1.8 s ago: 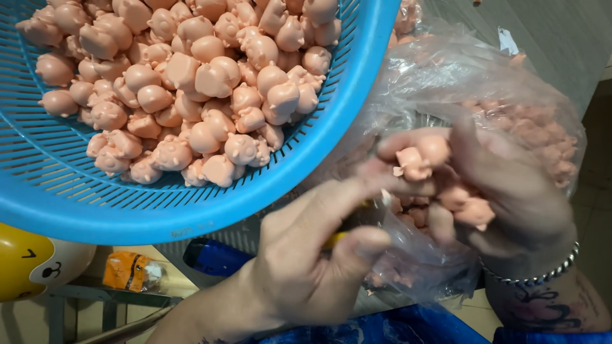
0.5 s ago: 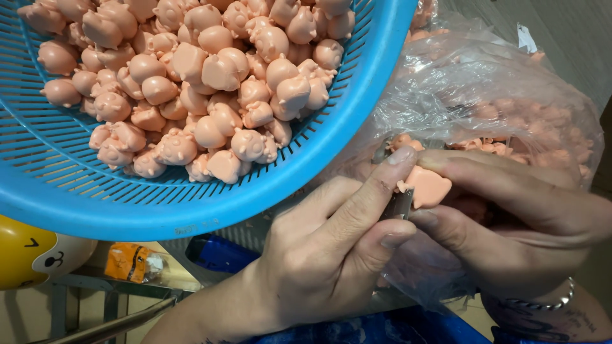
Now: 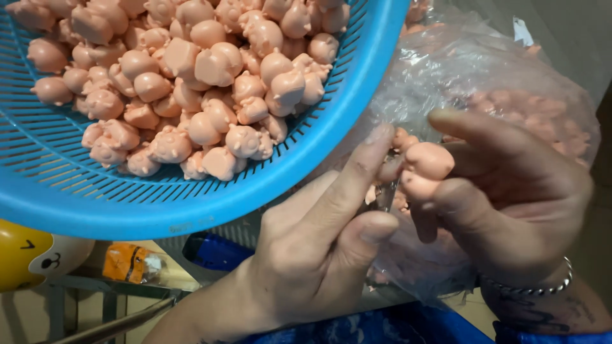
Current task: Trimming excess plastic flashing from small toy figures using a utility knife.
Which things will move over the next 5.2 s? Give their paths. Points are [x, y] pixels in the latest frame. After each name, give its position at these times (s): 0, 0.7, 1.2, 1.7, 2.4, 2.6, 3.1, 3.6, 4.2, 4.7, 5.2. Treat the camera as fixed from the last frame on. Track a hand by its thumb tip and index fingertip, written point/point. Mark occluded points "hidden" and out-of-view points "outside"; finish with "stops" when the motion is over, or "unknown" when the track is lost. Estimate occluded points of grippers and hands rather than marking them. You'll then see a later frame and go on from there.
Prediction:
yellow utility knife: [382, 199] [393, 213] [393, 214] [394, 214] [333, 226] [338, 231] [353, 218] [384, 214] [393, 210] [382, 220] [391, 217]
peach plastic toy figure: [426, 170] [428, 182] [425, 187] [423, 190] outside hidden hidden hidden hidden hidden hidden
peach plastic toy figure: hidden hidden hidden hidden hidden [422, 102] [416, 156] [427, 189] [419, 193] [428, 181] [423, 187]
left hand: [391, 220]/[379, 138] [408, 233]/[400, 153] [409, 234]/[400, 148] [401, 233]/[400, 157] [349, 245]/[356, 137] [362, 255]/[364, 157] [373, 238]/[383, 167] [403, 233]/[397, 156] [405, 229]/[401, 161] [406, 251]/[397, 153] [409, 242]/[407, 154]
right hand: [437, 195]/[444, 120] [451, 200]/[431, 140] [449, 196]/[432, 144] [442, 201]/[431, 153] [408, 107]/[388, 24] [453, 139]/outside [422, 189]/[416, 114] [415, 226]/[430, 163] [411, 228]/[420, 168] [454, 186]/[428, 140] [448, 184]/[419, 150]

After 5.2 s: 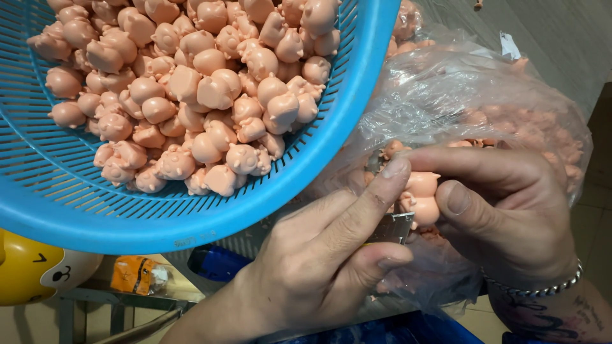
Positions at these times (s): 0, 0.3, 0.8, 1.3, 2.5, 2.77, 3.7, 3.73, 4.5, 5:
yellow utility knife: [387, 229] [390, 227] [392, 224] [397, 225] [395, 219] [393, 217] [344, 264] [343, 264] [377, 242] [376, 228]
peach plastic toy figure: [421, 198] [422, 197] [419, 196] [421, 194] [419, 191] [418, 191] [406, 131] [385, 106] hidden hidden
left hand: [405, 253]/[400, 170] [403, 250]/[404, 176] [403, 249]/[403, 176] [407, 249]/[406, 175] [403, 237]/[402, 176] [401, 235]/[402, 173] [357, 297]/[386, 220] [366, 285]/[384, 221] [385, 266]/[408, 195] [404, 249]/[388, 181]
right hand: [445, 195]/[416, 162] [440, 199]/[415, 156] [439, 200]/[411, 154] [440, 198]/[413, 148] [434, 205]/[416, 145] [428, 206]/[410, 148] [441, 172]/[422, 98] [439, 173]/[420, 100] [435, 224]/[426, 178] [426, 225]/[438, 165]

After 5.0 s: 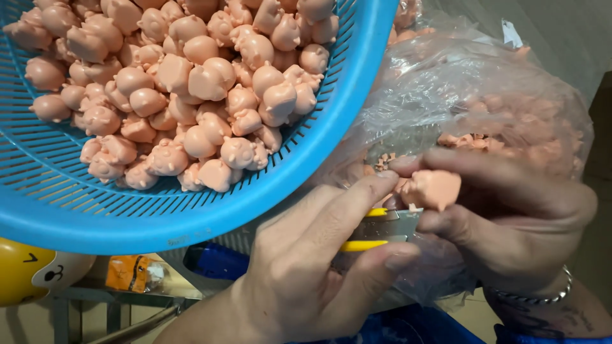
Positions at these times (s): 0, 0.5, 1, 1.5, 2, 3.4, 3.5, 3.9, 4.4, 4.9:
yellow utility knife: [375, 229] [386, 231] [387, 222] [394, 233] [394, 234] [355, 270] [347, 286] [370, 299] [373, 250] [390, 228]
peach plastic toy figure: [431, 189] [431, 205] [424, 216] [432, 198] [432, 206] [419, 153] [351, 37] hidden hidden hidden
peach plastic toy figure: hidden hidden hidden hidden hidden hidden hidden hidden [420, 165] [416, 187]
peach plastic toy figure: hidden hidden hidden hidden hidden hidden hidden hidden [456, 197] [443, 196]
left hand: [404, 251]/[387, 179] [412, 253]/[409, 184] [395, 240]/[395, 185] [418, 258]/[409, 175] [415, 258]/[411, 181] [390, 292]/[382, 181] [375, 328]/[382, 203] [401, 341]/[415, 236] [409, 274]/[397, 182] [413, 247]/[401, 177]
right hand: [426, 223]/[438, 160] [424, 236]/[436, 180] [417, 239]/[429, 188] [466, 211]/[439, 166] [468, 221]/[442, 174] [435, 183]/[434, 120] [433, 181]/[423, 116] [403, 228]/[377, 172] [448, 137]/[395, 145] [432, 223]/[438, 165]

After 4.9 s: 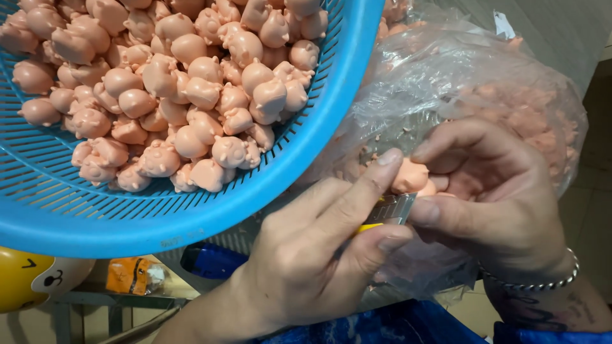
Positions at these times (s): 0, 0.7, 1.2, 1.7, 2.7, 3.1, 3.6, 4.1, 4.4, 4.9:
yellow utility knife: [381, 214] [385, 219] [380, 217] [382, 222] [390, 218] [392, 218] [379, 299] [359, 237] [370, 225] [356, 217]
peach plastic toy figure: [408, 177] [428, 197] [425, 205] [426, 185] [421, 192] [421, 195] [326, 17] hidden hidden hidden
peach plastic toy figure: [435, 185] hidden hidden hidden hidden hidden hidden [422, 162] [426, 175] [417, 165]
left hand: [403, 233]/[390, 163] [403, 238]/[401, 175] [400, 238]/[402, 180] [405, 246]/[398, 163] [401, 239]/[398, 167] [402, 238]/[403, 171] [401, 335]/[425, 223] [384, 257]/[387, 177] [390, 246]/[389, 174] [379, 233]/[372, 155]
right hand: [424, 212]/[430, 154] [416, 227]/[433, 166] [416, 229]/[435, 188] [461, 196]/[426, 150] [451, 197]/[422, 157] [450, 199]/[418, 161] [453, 150]/[448, 90] [430, 195]/[418, 98] [415, 212]/[413, 156] [414, 196]/[418, 118]

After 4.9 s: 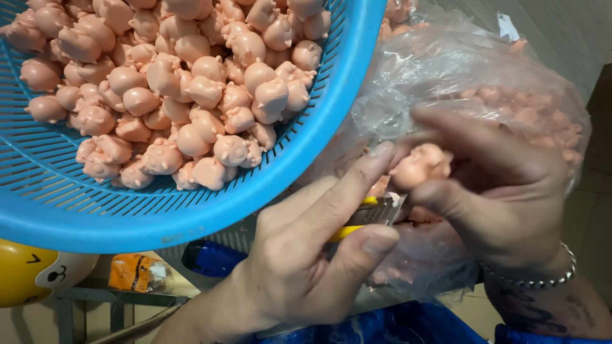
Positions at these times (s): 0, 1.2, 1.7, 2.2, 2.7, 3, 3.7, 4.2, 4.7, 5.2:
yellow utility knife: [361, 217] [371, 224] [391, 223] [390, 222] [390, 227] [389, 224] [371, 230] [402, 276] [395, 280] [381, 233]
peach plastic toy figure: [422, 166] [443, 175] [433, 192] [431, 197] [433, 195] [431, 197] [443, 188] hidden hidden hidden
clear plastic bag of toy figures: [464, 132] [464, 132] [464, 132] [464, 132] [464, 132] [464, 132] [464, 132] [464, 132] [452, 149] [458, 168]
left hand: [384, 233]/[378, 155] [401, 238]/[392, 160] [406, 244]/[405, 169] [406, 242]/[407, 175] [409, 248]/[406, 175] [408, 247]/[407, 175] [403, 256]/[394, 167] [418, 291]/[435, 215] [402, 293]/[402, 242] [401, 252]/[394, 214]
right hand: [419, 197]/[424, 119] [472, 184]/[432, 144] [467, 185]/[423, 155] [455, 197]/[421, 157] [457, 193]/[428, 154] [451, 199]/[425, 155] [475, 185]/[431, 147] [453, 181]/[422, 173] [396, 266]/[383, 174] [421, 205]/[425, 216]

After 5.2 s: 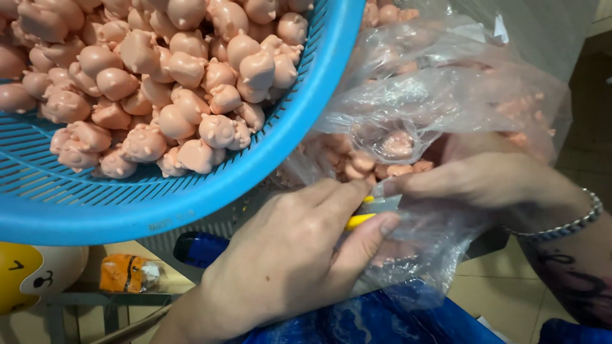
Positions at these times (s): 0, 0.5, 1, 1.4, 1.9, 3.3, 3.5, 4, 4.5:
yellow utility knife: [365, 210] [368, 205] [346, 196] [330, 201] [374, 206] [388, 192] [388, 197] [388, 206] [389, 210]
peach plastic toy figure: hidden hidden [425, 171] [419, 153] [406, 157] [420, 174] [422, 183] [422, 170] [425, 180]
bunch of peach toy figures: hidden hidden hidden [451, 169] [477, 155] [493, 204] [494, 216] [492, 157] [497, 165]
clear plastic bag of toy figures: [440, 139] [445, 131] [448, 128] [443, 130] [446, 125] stops
left hand: [386, 228]/[378, 190] [398, 218]/[381, 142] [393, 195]/[361, 120] [363, 190]/[339, 112] [414, 225]/[388, 120] [394, 211]/[393, 146] [393, 220]/[398, 157] [397, 225]/[397, 150] [399, 228]/[398, 152]
right hand: [409, 185]/[414, 196] [434, 161]/[411, 169] [457, 182]/[472, 183] [436, 132]/[418, 149] [418, 182]/[420, 123] [411, 212]/[421, 157] [444, 219]/[428, 165] [440, 167]/[405, 144] [444, 182]/[409, 157]

